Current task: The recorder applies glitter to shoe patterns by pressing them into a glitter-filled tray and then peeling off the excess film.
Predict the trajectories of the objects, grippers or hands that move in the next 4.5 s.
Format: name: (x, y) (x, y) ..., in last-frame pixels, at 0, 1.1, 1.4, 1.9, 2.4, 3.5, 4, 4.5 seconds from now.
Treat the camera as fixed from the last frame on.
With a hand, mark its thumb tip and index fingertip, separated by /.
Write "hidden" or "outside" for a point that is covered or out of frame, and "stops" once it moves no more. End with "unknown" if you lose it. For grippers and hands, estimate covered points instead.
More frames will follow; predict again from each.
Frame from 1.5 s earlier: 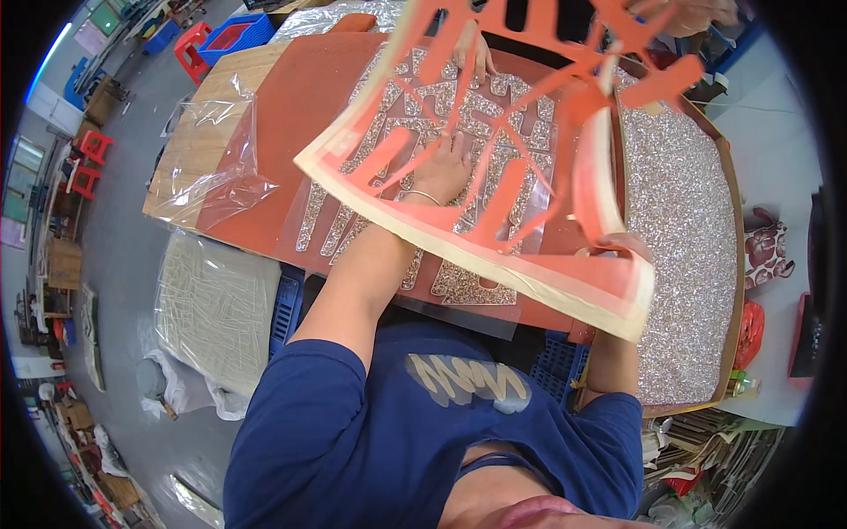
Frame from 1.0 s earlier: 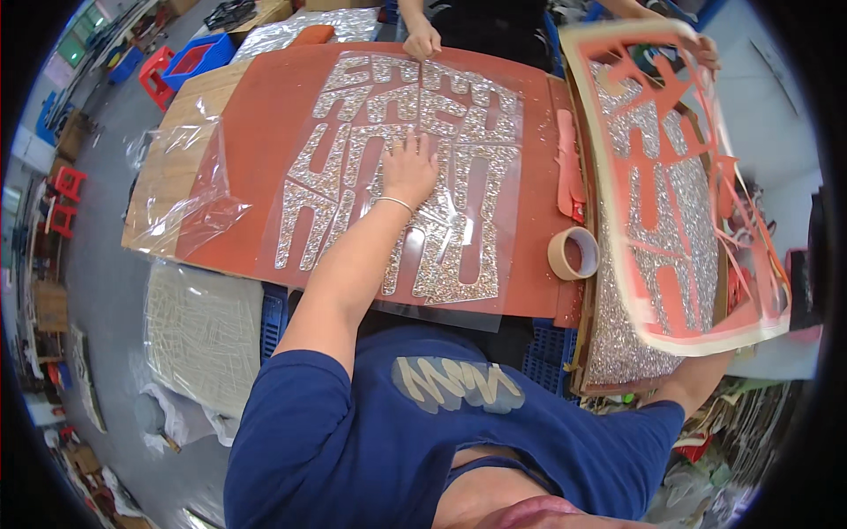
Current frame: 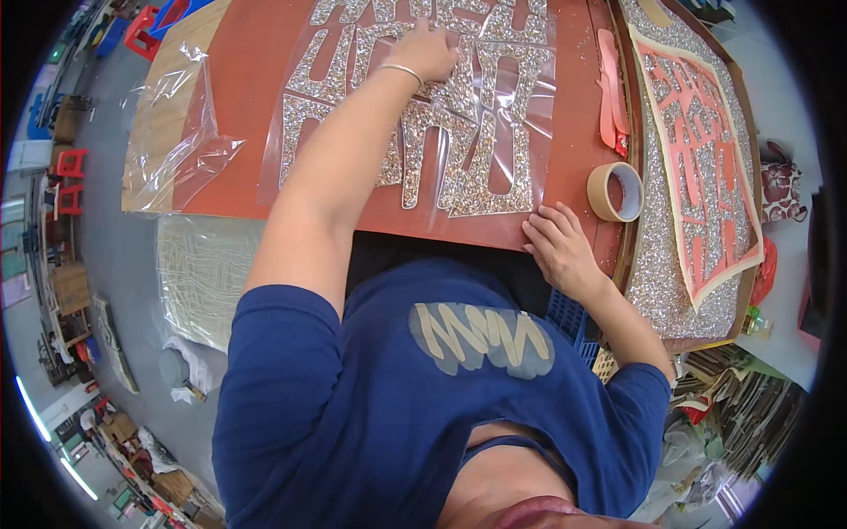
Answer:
left hand: (451, 49)/(439, 33) (400, 245)/(406, 229) (447, 234)/(454, 217) (450, 231)/(450, 220) (456, 233)/(453, 210) (443, 256)/(425, 253) (446, 257)/(430, 255) (414, 249)/(411, 211)
right hand: (533, 247)/(529, 225) (644, 271)/(645, 270) (653, 267)/(655, 262) (477, 216)/(474, 208) (492, 236)/(476, 207) (627, 237)/(627, 235) (427, 215)/(421, 203) (427, 204)/(424, 200)

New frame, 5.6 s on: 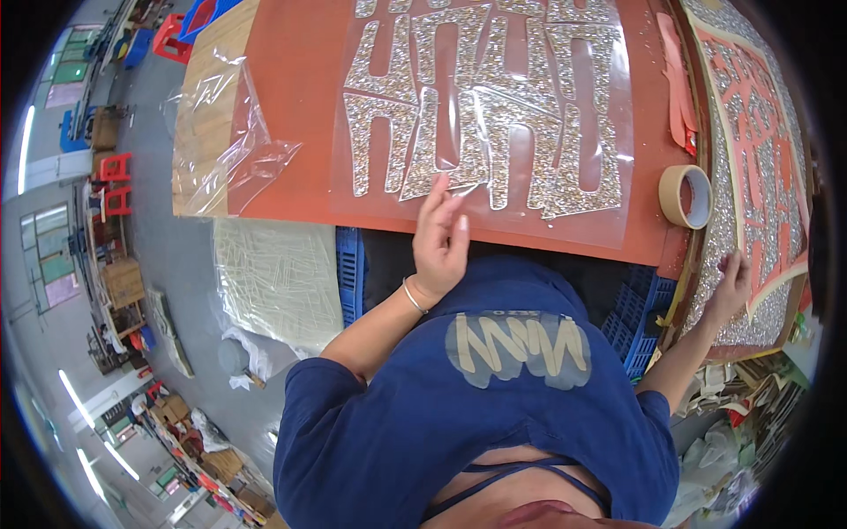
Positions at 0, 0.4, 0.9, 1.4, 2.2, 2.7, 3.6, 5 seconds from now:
sheet with glitter-covered shoe patterns: (483, 93) (483, 93) (483, 93) (478, 92) (486, 75) stops
plain clear plastic film: (228, 139) (228, 139) (228, 139) (228, 139) (228, 139) (228, 139) (220, 151) (213, 160)
left hand: (465, 221)/(459, 196) (444, 214)/(447, 201) (371, 211)/(354, 201) (386, 208)/(380, 192) (302, 152)/(272, 158) (301, 131)/(278, 151) (276, 194)/(270, 199) (231, 207)/(235, 197)
right hand: (737, 256)/(733, 253) (725, 242)/(727, 239) (732, 240)/(733, 232) (405, 185)/(400, 179) (416, 192)/(407, 180) (660, 196)/(660, 200) (584, 209)/(576, 195) (264, 178)/(264, 182)

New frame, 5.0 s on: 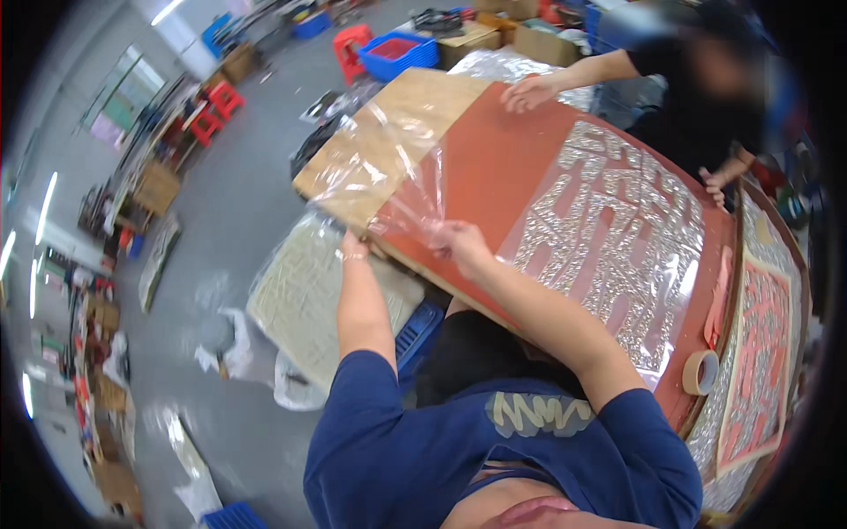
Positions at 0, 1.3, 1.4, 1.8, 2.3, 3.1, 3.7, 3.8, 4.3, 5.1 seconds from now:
plain clear plastic film: (377, 172) (553, 94) (610, 118) (702, 207) (703, 239) (698, 260) (654, 205) (647, 200) (621, 237) (618, 273)
left hand: (354, 217)/(362, 213) (352, 115)/(371, 103) (400, 87)/(424, 83) (580, 92)/(600, 124) (628, 115)/(648, 142) (612, 138)/(632, 166) (506, 160)/(520, 195) (496, 168)/(507, 204) (456, 202)/(464, 237) (489, 256)/(484, 252)
right hand: (445, 222)/(440, 225) (703, 129)/(695, 123) (758, 173)/(753, 157) (792, 317)/(793, 302) (778, 366)/(783, 344) (764, 384)/(765, 372) (705, 360)/(700, 358) (696, 358)/(691, 356) (674, 364)/(671, 363) (666, 381)/(662, 376)

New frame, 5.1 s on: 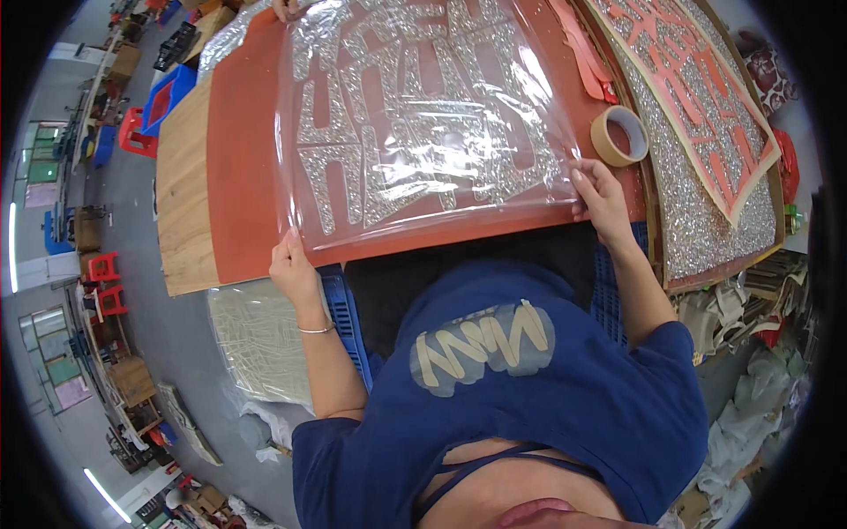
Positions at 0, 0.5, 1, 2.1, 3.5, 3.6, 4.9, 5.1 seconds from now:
clear sheet with outlined shoe patterns: (262, 344) (262, 344) (262, 344) (262, 344) (262, 344) (262, 344) (232, 209) (322, 144)
left hand: (291, 232)/(291, 229) (304, 236)/(306, 241) (322, 239)/(311, 246) (358, 248)/(314, 232) (335, 290)/(306, 293) (337, 291)/(307, 293) (326, 172)/(319, 164) (494, 182)/(487, 158)
right hand: (576, 174)/(569, 170) (569, 188)/(574, 176) (566, 193)/(573, 173) (527, 251)/(537, 193) (572, 179)/(572, 159) (572, 179)/(572, 160) (568, 186)/(564, 175) (570, 184)/(567, 171)

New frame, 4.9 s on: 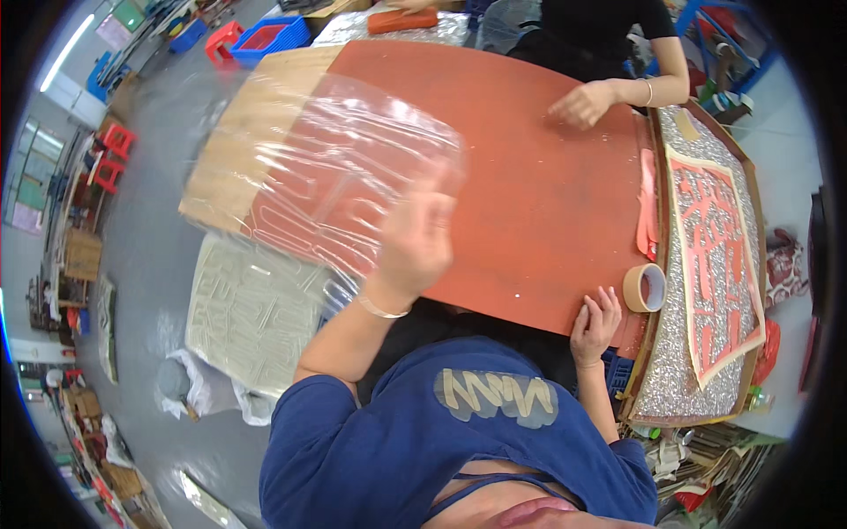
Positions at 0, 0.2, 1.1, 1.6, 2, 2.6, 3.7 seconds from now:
clear sheet with outlined shoe patterns: (324, 179) (423, 175) (472, 183) (481, 183) stops
left hand: (447, 206)/(446, 196) (548, 281)/(553, 261) (494, 304)/(509, 283) (521, 308)/(530, 283) (516, 323)/(528, 285) (515, 259)/(522, 251) (352, 456)/(314, 476)
right hand: (589, 308)/(590, 299) (591, 307)/(594, 296) (562, 274)/(557, 258) (576, 253)/(576, 239) (581, 258)/(588, 234) (506, 147)/(521, 126) (525, 132)/(555, 126)

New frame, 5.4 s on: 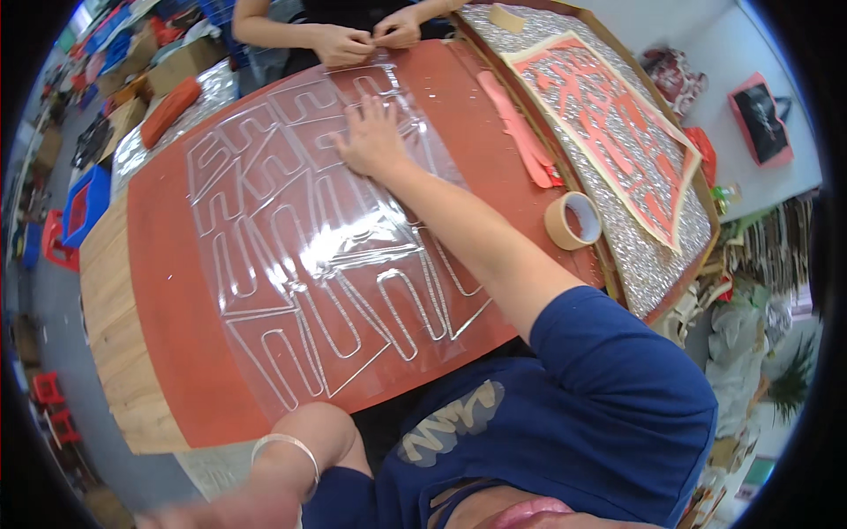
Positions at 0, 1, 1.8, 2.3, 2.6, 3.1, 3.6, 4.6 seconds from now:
clear sheet with outlined shoe patterns: (331, 231) (331, 231) (327, 244) (325, 241) (317, 248) (317, 243) (331, 225) (329, 217)
right hand: (329, 139)/(348, 108) (351, 118)/(349, 113) (306, 128)/(301, 109) (302, 143)/(303, 121) (311, 140)/(309, 115) (321, 159)/(311, 137) (308, 132)/(302, 113) (334, 231)/(309, 203)

